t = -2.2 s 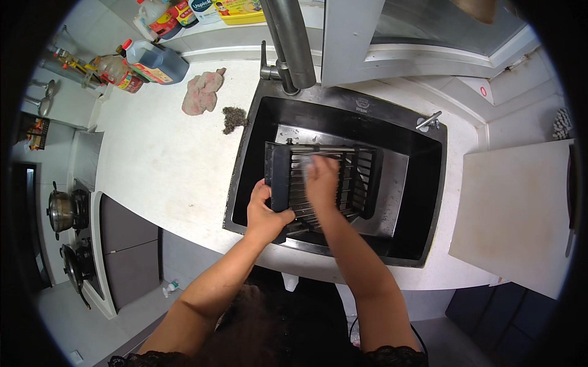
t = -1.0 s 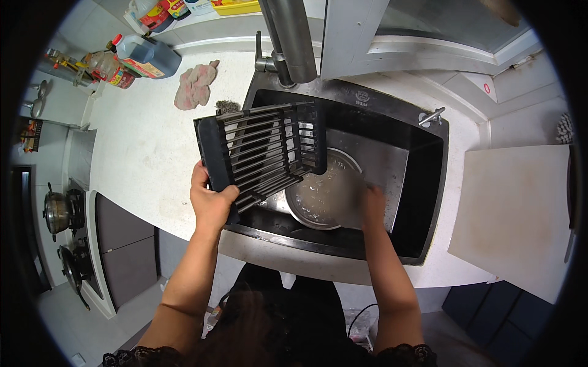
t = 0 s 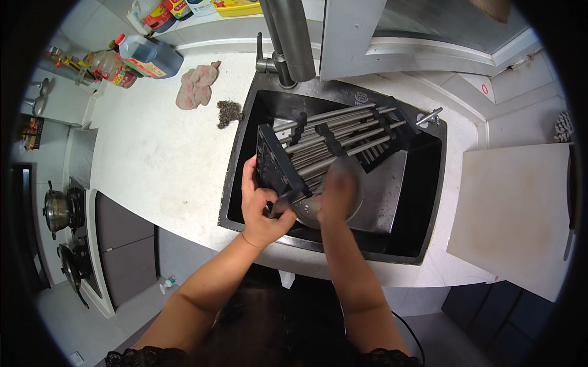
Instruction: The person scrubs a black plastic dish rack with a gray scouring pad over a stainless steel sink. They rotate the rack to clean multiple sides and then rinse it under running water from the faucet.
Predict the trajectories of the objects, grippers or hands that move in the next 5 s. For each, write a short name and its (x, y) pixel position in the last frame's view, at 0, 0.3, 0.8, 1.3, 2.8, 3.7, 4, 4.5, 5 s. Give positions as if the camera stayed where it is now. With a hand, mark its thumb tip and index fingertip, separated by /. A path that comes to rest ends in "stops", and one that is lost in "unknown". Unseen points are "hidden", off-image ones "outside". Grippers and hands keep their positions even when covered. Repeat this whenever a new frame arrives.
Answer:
black dish rack with metal bars: (326, 145) (321, 148) (306, 161) (362, 202) (349, 183) (310, 167) (320, 192) (335, 184) (333, 169)
gray scouring pad: hidden (316, 177) (369, 202) hidden hidden hidden hidden (378, 163) (308, 145)
left hand: (285, 203)/(280, 193) (282, 201)/(273, 176) (265, 193)/(259, 173) (316, 198)/(317, 192) (295, 176)/(297, 159) (315, 207)/(314, 189) (318, 175)/(311, 167) (329, 169)/(324, 166) (280, 151)/(280, 175)
right hand: (330, 171)/(330, 172) (313, 178)/(316, 177) (364, 202)/(365, 200) (411, 189)/(404, 189) (420, 184)/(414, 181) (335, 158)/(354, 153) (358, 161)/(366, 159) (379, 168)/(364, 161) (301, 167)/(302, 149)

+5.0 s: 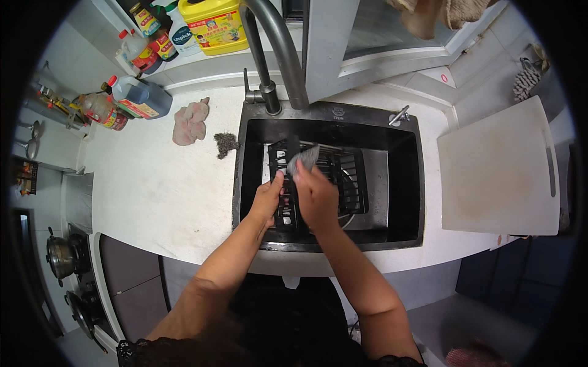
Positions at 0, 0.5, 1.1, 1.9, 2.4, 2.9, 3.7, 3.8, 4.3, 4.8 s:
black dish rack with metal bars: (326, 176) (326, 178) (336, 190) (319, 206) (319, 203) (320, 202) (339, 191) (327, 176) (319, 182) (316, 171)
gray scouring pad: (304, 159) (301, 163) (306, 144) (301, 148) (307, 145) (303, 142) (298, 149) (290, 168) (299, 165) (293, 198)
left hand: (279, 169)/(282, 190) (277, 173)/(280, 188) (281, 183)/(283, 197) (278, 182)/(294, 194) (281, 181)/(296, 192) (285, 184)/(297, 195) (279, 171)/(290, 188) (268, 169)/(277, 186) (276, 167)/(275, 188) (266, 161)/(282, 169)
right hand: (301, 177)/(300, 163) (294, 177)/(296, 162) (300, 158)/(303, 144) (300, 164)/(295, 145) (312, 141)/(306, 148) (307, 133)/(309, 147) (294, 156)/(299, 150) (286, 178)/(290, 168) (300, 151)/(295, 161) (288, 207)/(291, 194)

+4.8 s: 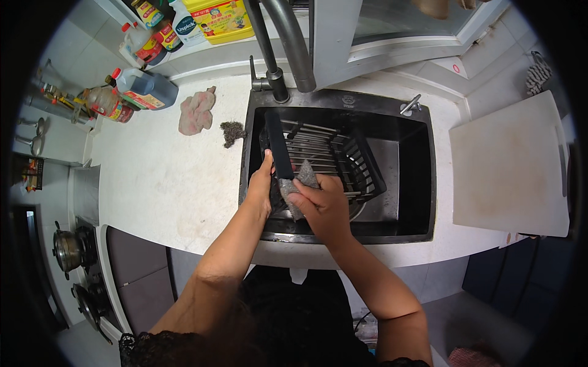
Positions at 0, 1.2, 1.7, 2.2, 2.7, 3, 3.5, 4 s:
black dish rack with metal bars: (323, 161) (315, 193) (316, 193) (317, 195) (320, 198) (322, 197) (316, 191) (312, 180)
gray scouring pad: (299, 187) (327, 141) (319, 141) (327, 143) (322, 141) (316, 137) (327, 151) (390, 140)
left hand: (271, 150)/(288, 159) (270, 166)/(287, 176) (275, 171)/(291, 182) (277, 172)/(280, 193) (283, 177)/(299, 195) (287, 177)/(292, 201) (265, 175)/(283, 180) (258, 161)/(273, 162)
right hand: (292, 197)/(297, 184) (322, 152)/(324, 137) (316, 149)/(316, 132) (332, 143)/(327, 136) (321, 149)/(319, 138) (317, 150)/(312, 133) (328, 156)/(325, 142) (404, 135)/(398, 121)

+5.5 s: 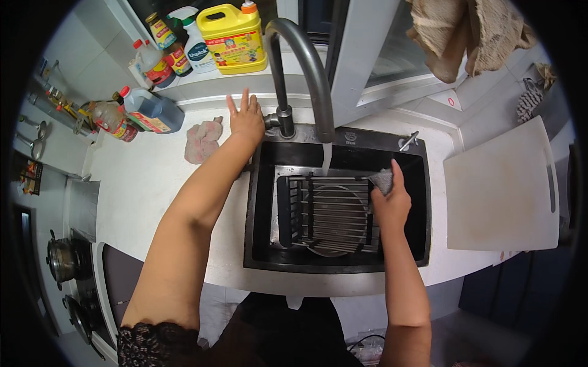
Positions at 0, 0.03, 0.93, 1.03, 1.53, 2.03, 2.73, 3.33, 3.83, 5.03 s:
black dish rack with metal bars: (331, 213) (330, 212) (328, 192) (331, 192) (335, 201) (325, 177) (339, 194) (323, 209) (332, 222) (320, 201)
gray scouring pad: (382, 181) (379, 178) (352, 182) (353, 186) (372, 170) (303, 197) (347, 160) (318, 178) (328, 190) (325, 169)
left hand: (262, 117)/(260, 102) (263, 118)/(262, 102) (296, 166)/(289, 172) (302, 171)/(300, 180) (325, 184)/(324, 186) (300, 201)/(285, 173) (322, 200)/(313, 175) (317, 207)/(314, 184) (322, 219)/(323, 198) (301, 195)/(290, 175)
right hand: (380, 190)/(397, 161) (378, 189)/(394, 158) (353, 198)/(349, 168) (355, 204)/(346, 177) (372, 187)/(369, 160) (312, 209)/(292, 202) (346, 166)/(349, 144) (322, 183)/(321, 172) (335, 198)/(330, 186) (339, 176)/(338, 159)

